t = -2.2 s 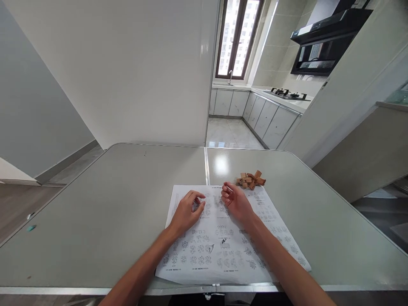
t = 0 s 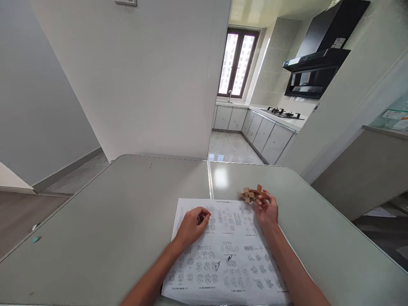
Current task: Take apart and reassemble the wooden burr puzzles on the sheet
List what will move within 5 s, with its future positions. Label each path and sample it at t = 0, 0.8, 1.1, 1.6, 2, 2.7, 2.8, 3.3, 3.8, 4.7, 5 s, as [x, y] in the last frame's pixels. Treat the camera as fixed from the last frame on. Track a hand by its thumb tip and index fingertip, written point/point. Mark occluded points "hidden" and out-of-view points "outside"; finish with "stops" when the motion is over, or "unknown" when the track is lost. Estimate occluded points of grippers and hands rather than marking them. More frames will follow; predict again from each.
reddish flat wooden puzzle piece: hidden hidden hidden hidden hidden hidden hidden hidden [216, 219] [214, 218] [195, 199]
reddish slotted wooden puzzle piece: [260, 194] [260, 193] [260, 194] [264, 190] [230, 209] [217, 222] [217, 222] [212, 216] [212, 217] [215, 204] [216, 199]
left hand: [210, 215]/[211, 219] [209, 215]/[211, 219] [210, 216]/[211, 219] [210, 216]/[211, 219] [221, 228]/[215, 208] [225, 246]/[220, 209] [225, 246]/[220, 210] [222, 233]/[212, 207] [224, 238]/[214, 206] [216, 218]/[216, 215] [198, 200]/[198, 201]
right hand: [265, 194]/[266, 192] [266, 195]/[265, 191] [268, 195]/[266, 191] [271, 193]/[274, 201] [239, 206]/[247, 219] [227, 219]/[234, 231] [226, 221]/[234, 231] [222, 214]/[220, 217] [221, 214]/[220, 216] [226, 206]/[223, 205] [229, 203]/[226, 203]

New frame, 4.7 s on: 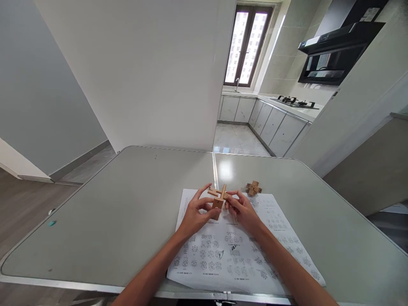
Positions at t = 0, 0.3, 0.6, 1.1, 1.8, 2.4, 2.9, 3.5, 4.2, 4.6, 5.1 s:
reddish flat wooden puzzle piece: [217, 208] [198, 189] [198, 195] [192, 198] [179, 205] [179, 205] [179, 205] hidden hidden [187, 198] hidden
reddish slotted wooden puzzle piece: [218, 195] [219, 190] [216, 194] [212, 199] [216, 205] [203, 186] [212, 202] [211, 206] [211, 206] [209, 206] [207, 208]
reddish notched wooden puzzle piece: [223, 193] [225, 193] [222, 197] [219, 201] [223, 206] [241, 195] [224, 206] [218, 210] [217, 211] [216, 212] [213, 214]
left hand: [219, 208]/[219, 206] [201, 190]/[201, 191] [198, 193]/[199, 197] [201, 192]/[205, 195] [213, 197]/[213, 202] [195, 185]/[197, 189] [205, 198]/[205, 201] [195, 195]/[195, 192] [186, 196]/[188, 190] [183, 191]/[177, 189] [194, 195]/[189, 192]
right hand: [229, 197]/[227, 196] [232, 194]/[230, 194] [229, 197]/[227, 197] [227, 200]/[225, 200] [230, 201]/[218, 196] [241, 190]/[236, 191] [226, 197]/[225, 193] [224, 201]/[224, 200] [222, 203]/[221, 201] [221, 204]/[221, 203] [218, 206]/[218, 206]

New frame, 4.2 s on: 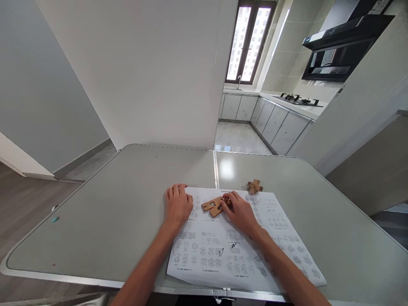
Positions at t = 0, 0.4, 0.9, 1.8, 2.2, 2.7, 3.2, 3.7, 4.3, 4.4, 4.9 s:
reddish flat wooden puzzle piece: hidden [188, 196] hidden hidden hidden hidden [177, 195] [180, 199] stops
reddish slotted wooden puzzle piece: [211, 204] [210, 204] [207, 206] [206, 201] [195, 188] [196, 190] [194, 190] stops
reddish notched wooden puzzle piece: [217, 209] [216, 210] [213, 212] [210, 205] [199, 193] stops
pale notched wooden burr piece: [255, 186] [255, 186] [255, 186] [255, 186] [255, 186] [254, 186] [248, 182] [219, 206] [214, 199] stops
left hand: [186, 194]/[189, 188] [183, 189]/[178, 187] [194, 193]/[190, 190] [210, 210]/[213, 196] [200, 196]/[198, 185] [201, 193]/[199, 186] [205, 195]/[206, 191] [220, 210]/[222, 198] [218, 205]/[217, 190] [218, 206]/[217, 190] [222, 212]/[220, 190]
right hand: [223, 201]/[222, 199] [222, 202]/[221, 201] [219, 204]/[219, 204] [228, 192]/[227, 194] [252, 182]/[246, 184] [260, 184]/[260, 183] [246, 183]/[242, 192] [217, 217]/[222, 231] [220, 201]/[220, 212] [219, 202]/[217, 208] [223, 200]/[219, 200]

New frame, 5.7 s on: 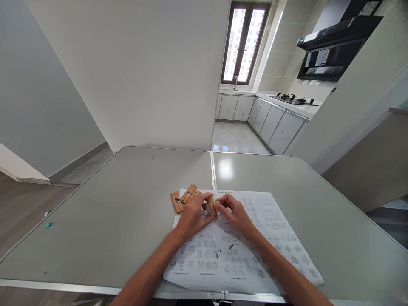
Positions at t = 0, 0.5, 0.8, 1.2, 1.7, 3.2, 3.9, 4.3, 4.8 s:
right hand: [217, 204]/[218, 204] [218, 204]/[218, 206] [219, 204]/[218, 206] [219, 204]/[226, 213] [219, 206]/[215, 209] [223, 197]/[220, 199] stops

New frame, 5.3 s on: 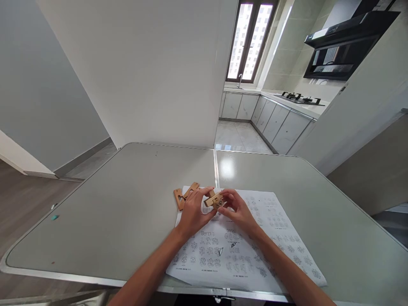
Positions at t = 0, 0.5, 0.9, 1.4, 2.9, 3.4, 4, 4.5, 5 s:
pale notched wooden burr piece: [214, 200] [215, 202] [216, 204] [214, 201] [217, 201] [215, 200] [207, 194] [207, 198] [206, 200]
pale notched wooden burr piece: hidden hidden hidden [226, 193] [223, 203] [226, 196] [225, 195] [226, 200] [225, 207]
left hand: [217, 207]/[215, 190] [218, 209]/[216, 192] [221, 213]/[218, 193] [220, 212]/[215, 193] [221, 212]/[220, 192] [220, 210]/[216, 189] [212, 201]/[206, 184] [210, 203]/[208, 190] [209, 204]/[206, 192]
right hand: [219, 208]/[220, 195] [218, 210]/[217, 202] [226, 198]/[220, 198] [236, 189]/[229, 192] [223, 205]/[218, 195] [232, 192]/[227, 193] [221, 199]/[227, 190] [223, 206]/[224, 190] [221, 217]/[219, 202]

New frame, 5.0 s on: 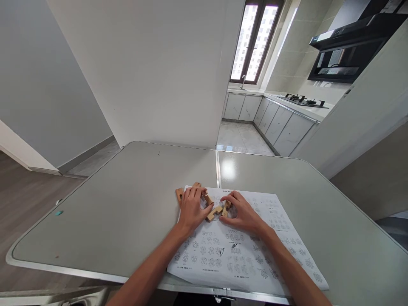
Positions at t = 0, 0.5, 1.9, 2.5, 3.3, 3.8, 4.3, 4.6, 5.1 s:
pale notched wooden burr piece: [208, 200] [210, 202] [208, 206] [202, 203] [195, 198] stops
pale notched wooden burr piece: [226, 207] [224, 208] [219, 200] [212, 199] [207, 197] stops
pale notched wooden burr piece: [214, 212] [217, 213] [214, 201] [207, 199] [201, 197] stops
left hand: [211, 203]/[208, 192] [213, 207]/[213, 195] [211, 212]/[217, 195] [211, 209]/[216, 203] [215, 217]/[222, 221] stops
right hand: [222, 217]/[221, 202] [221, 211]/[219, 205] [222, 209]/[218, 192] [229, 198]/[226, 194] [228, 200]/[225, 201] stops

